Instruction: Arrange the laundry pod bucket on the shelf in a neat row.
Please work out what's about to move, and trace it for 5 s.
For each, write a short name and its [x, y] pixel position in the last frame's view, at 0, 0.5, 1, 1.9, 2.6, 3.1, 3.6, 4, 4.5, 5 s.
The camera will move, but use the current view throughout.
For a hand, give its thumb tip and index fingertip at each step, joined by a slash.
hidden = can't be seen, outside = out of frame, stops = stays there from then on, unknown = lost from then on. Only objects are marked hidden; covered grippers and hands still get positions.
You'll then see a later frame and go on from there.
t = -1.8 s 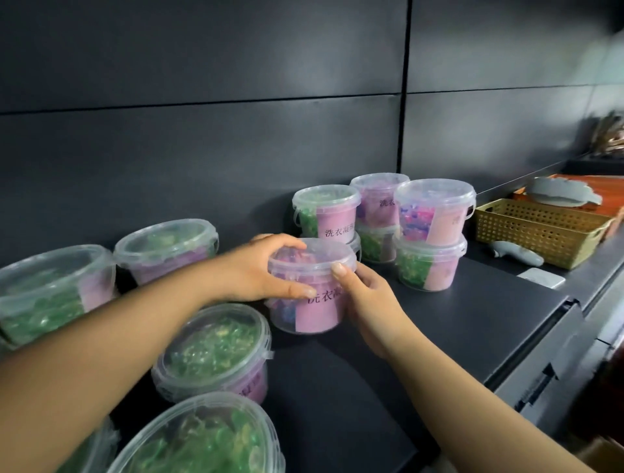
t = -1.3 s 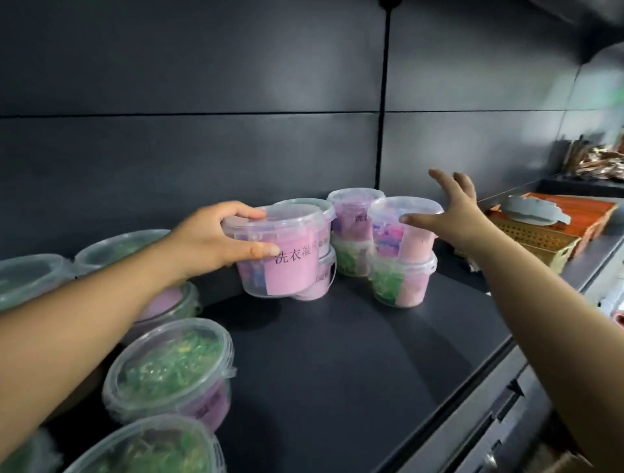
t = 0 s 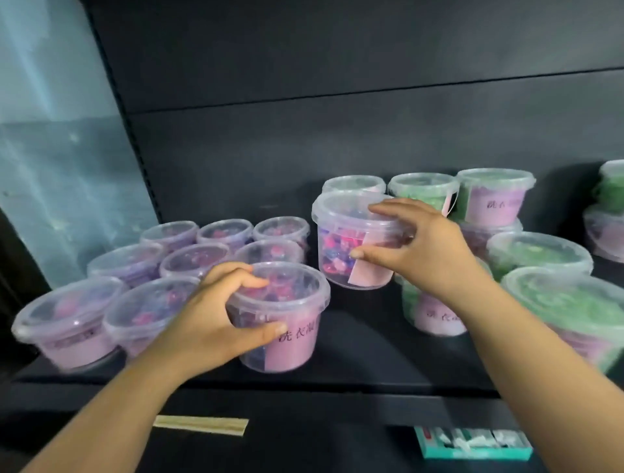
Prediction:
clear bucket of pink and purple laundry pods: [279, 318] [268, 329] [257, 327] [251, 330] [251, 330] [251, 330] [251, 330] [251, 330] [251, 330] hidden
clear bucket of pink and blue laundry pods: [359, 240] [353, 305] [347, 303] [341, 295] [336, 293] [344, 264] [338, 244] [334, 246] [333, 244] [331, 232]
clear bucket of green laundry pods: [355, 241] [355, 241] [355, 241] [355, 241] [361, 246] [402, 244] [402, 244] [402, 245] [402, 244] [403, 231]
clear bucket of green laundry pods: [436, 302] [436, 302] [436, 302] [436, 302] [436, 302] [436, 302] [436, 302] [436, 302] [436, 302] [481, 300]
left hand: [288, 348]/[275, 288] [286, 326]/[281, 272] [258, 334]/[268, 295] [357, 306]/[354, 264] [353, 300]/[349, 263] [358, 260]/[355, 235] [350, 241]/[346, 223] [344, 244]/[340, 225] [348, 214]/[345, 208] [512, 281]/[501, 274]
right hand: [348, 252]/[361, 202] [335, 321]/[358, 270] [347, 314]/[365, 285] [366, 214]/[387, 221] [350, 238]/[371, 228] [395, 237]/[411, 229] [397, 235]/[414, 226] [395, 234]/[412, 226] [392, 234]/[408, 226] [566, 243]/[581, 253]

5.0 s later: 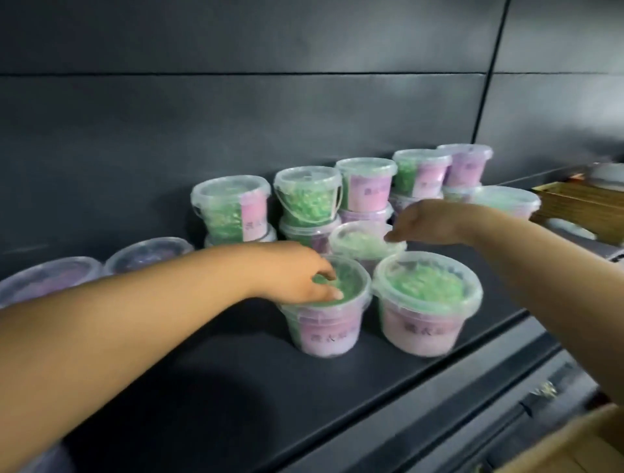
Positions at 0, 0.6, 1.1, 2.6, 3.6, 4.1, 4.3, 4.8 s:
clear bucket of pink pods with pale label: [408, 203] [408, 203] [408, 203] [462, 219] [537, 232] [532, 230] [536, 215] [483, 169]
clear bucket of purple laundry pods: [463, 166] [463, 166] [463, 166] [463, 166] [464, 165] [469, 160] [472, 161] [349, 111]
clear bucket of green laundry pods: [421, 174] [421, 174] [421, 174] [427, 171] [415, 213] stops
clear bucket of green laundry pods: [327, 307] [310, 296] stops
left hand: [346, 289]/[338, 278] [452, 254]/[387, 234] [396, 183]/[387, 154] [445, 169]/[435, 155] [486, 162]/[448, 147] [501, 148]/[460, 140] [495, 147]/[467, 135] [388, 89]/[330, 57]
right hand: [381, 234]/[392, 239] [439, 240]/[437, 241] [377, 227]/[370, 220] [463, 210]/[475, 194] [548, 242]/[542, 206] [551, 247]/[533, 212] [564, 221]/[535, 198] [505, 180]/[488, 126]

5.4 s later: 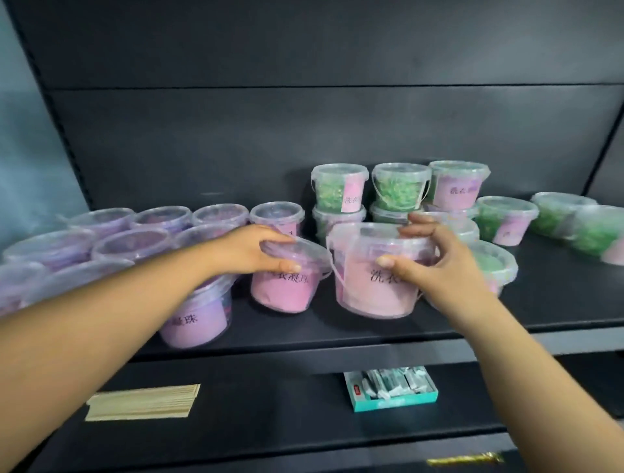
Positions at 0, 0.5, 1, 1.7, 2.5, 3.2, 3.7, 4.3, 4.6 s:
clear bucket of pink and purple laundry pods: [195, 312] [195, 312] [195, 312] [195, 299] stops
clear bucket of pink pods with pale label: [379, 270] [353, 304] [352, 302] [280, 296] stops
clear bucket of purple laundry pods: [289, 275] [283, 261] [281, 254] [280, 243] stops
clear bucket of green laundry pods: [339, 187] [339, 187] [339, 187] [339, 187] [339, 187] [339, 187] [339, 187] [340, 187] [374, 229]
clear bucket of green laundry pods: [384, 253] [384, 253] [384, 253] [384, 253] [384, 253] [460, 268] [499, 277] stops
clear bucket of green laundry pods: [487, 268] [487, 268] [487, 268] [487, 268] [487, 268] [545, 254] [550, 242] stops
left hand: [297, 270]/[300, 238] [292, 261]/[276, 243] [289, 247]/[274, 231] [215, 293]/[214, 290] [356, 288]/[357, 264] [489, 279]/[464, 254] [473, 246]/[455, 234] [377, 274]/[364, 265] [392, 239]/[361, 183]
right hand: [384, 264]/[394, 232] [343, 333]/[365, 282] [350, 327]/[364, 278] [277, 308]/[312, 249] [390, 260]/[398, 238] [514, 255]/[502, 250] [495, 228]/[482, 216] [356, 177]/[350, 168] [387, 213]/[377, 201]

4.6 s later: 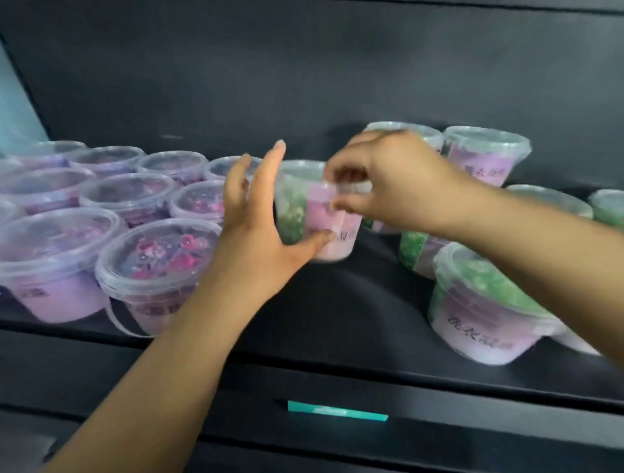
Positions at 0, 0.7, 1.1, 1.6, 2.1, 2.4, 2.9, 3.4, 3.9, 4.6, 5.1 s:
clear bucket of green laundry pods: [318, 210] [318, 250] [316, 266] [313, 265] [301, 239] [302, 229] [300, 231] [306, 214] stops
clear bucket of green laundry pods: [312, 196] [312, 196] [312, 196] [307, 190] [311, 178] stops
clear bucket of green laundry pods: [490, 307] [457, 310] [422, 291] [422, 291] [422, 291] [419, 287] [394, 300] [325, 297] [289, 294] [289, 288] [295, 296]
clear bucket of green laundry pods: [424, 254] [424, 254] [424, 254] [424, 254] [424, 254] [424, 254] [424, 254] [424, 254] [424, 254] [431, 245] [451, 229]
left hand: [331, 230]/[291, 140] [344, 258]/[313, 226] [347, 245]/[321, 233] [342, 265]/[309, 249] [326, 234]/[302, 219] [323, 225]/[305, 218] [293, 238]/[306, 213] [282, 267]/[311, 242] [261, 326]/[292, 243] [277, 278]/[310, 228] [308, 335]/[342, 271]
right hand: [330, 190]/[322, 171] [448, 342]/[435, 284] [370, 186]/[362, 165] [308, 189]/[309, 179] [368, 182]/[372, 178] [429, 281]/[399, 252] [405, 346]/[369, 270] [331, 352]/[295, 291] [296, 317]/[283, 289] [408, 225]/[399, 206] [334, 307]/[319, 252]

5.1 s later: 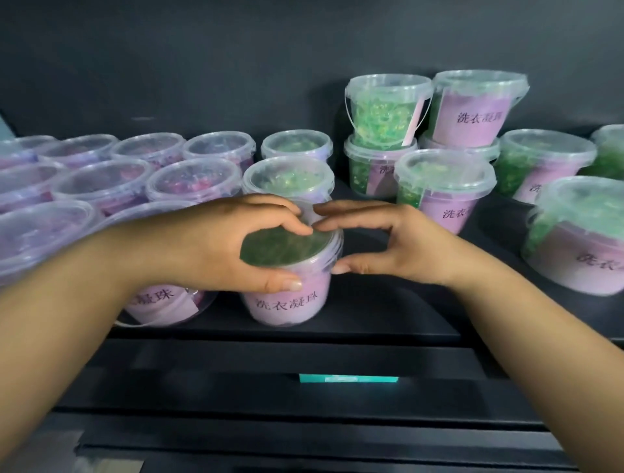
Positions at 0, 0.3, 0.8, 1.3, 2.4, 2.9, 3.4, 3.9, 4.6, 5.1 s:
clear bucket of green laundry pods: [288, 268] [274, 262] stops
clear bucket of green laundry pods: [388, 110] [388, 110] [394, 109] [393, 95] [446, 226] [425, 213] [382, 199] [382, 199] [387, 199] [393, 182]
clear bucket of green laundry pods: [376, 168] [376, 168] [376, 168] [376, 168] [374, 166] [365, 162] [366, 147] stops
clear bucket of green laundry pods: [444, 187] [444, 187] [447, 189] [507, 185] [529, 180] [529, 180] [529, 180] [529, 180] [506, 217] [494, 256]
clear bucket of green laundry pods: [580, 234] [580, 234] [580, 234] [580, 234] [580, 234] [580, 234] [580, 234] [580, 234] [580, 234] outside
left hand: [298, 305]/[333, 236] [321, 230]/[338, 197] [419, 105]/[412, 67] [396, 73]/[403, 61] [381, 162]/[369, 157] [364, 159]/[355, 152] [368, 149]/[371, 149] [367, 199]/[377, 177] [410, 196]/[407, 183] [530, 270]/[576, 239]
right hand: [330, 275]/[308, 219] [372, 215]/[359, 170] [429, 193]/[443, 193] [472, 183]/[472, 183] [453, 243]/[452, 226] [444, 230]/[448, 192] [395, 206]/[396, 183] [405, 209]/[414, 184] [520, 215]/[508, 187] outside

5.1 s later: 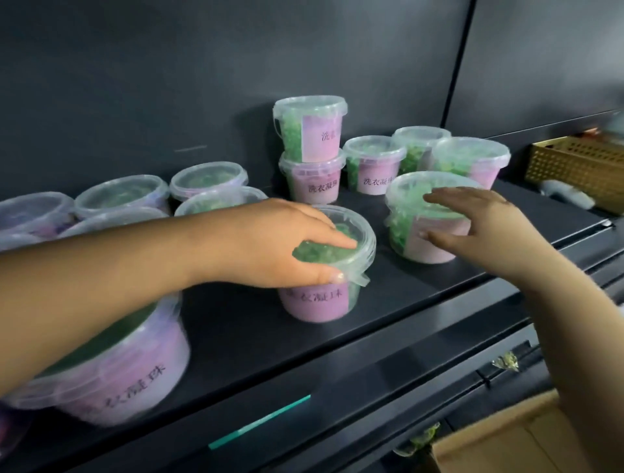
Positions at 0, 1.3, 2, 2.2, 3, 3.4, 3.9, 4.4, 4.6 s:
clear bucket of green laundry pods: [322, 265] [261, 313] [253, 297] stops
clear bucket of green laundry pods: [432, 216] [331, 239] [399, 203] [430, 193] [434, 185] stops
clear bucket of green laundry pods: [310, 128] [310, 128] [319, 124] [317, 127] [207, 148] [194, 169] [205, 166] [293, 158] [321, 192]
clear bucket of green laundry pods: [313, 178] [313, 178] [313, 178] [313, 178] [311, 170] [281, 178] [282, 167] stops
left hand: [348, 270]/[376, 231] [298, 349]/[322, 269] [318, 133]/[306, 102] [329, 124]/[316, 89] [210, 153]/[214, 111] [201, 196]/[193, 151] [220, 170]/[217, 128] [286, 125]/[275, 120] [273, 189]/[271, 164]
right hand: [421, 231]/[419, 195] [335, 246]/[319, 215] [398, 221]/[387, 200] [424, 212]/[415, 195] [311, 174]/[313, 163] [278, 181]/[288, 175] [272, 155]/[265, 126] [308, 151]/[304, 119] [332, 190]/[332, 163]

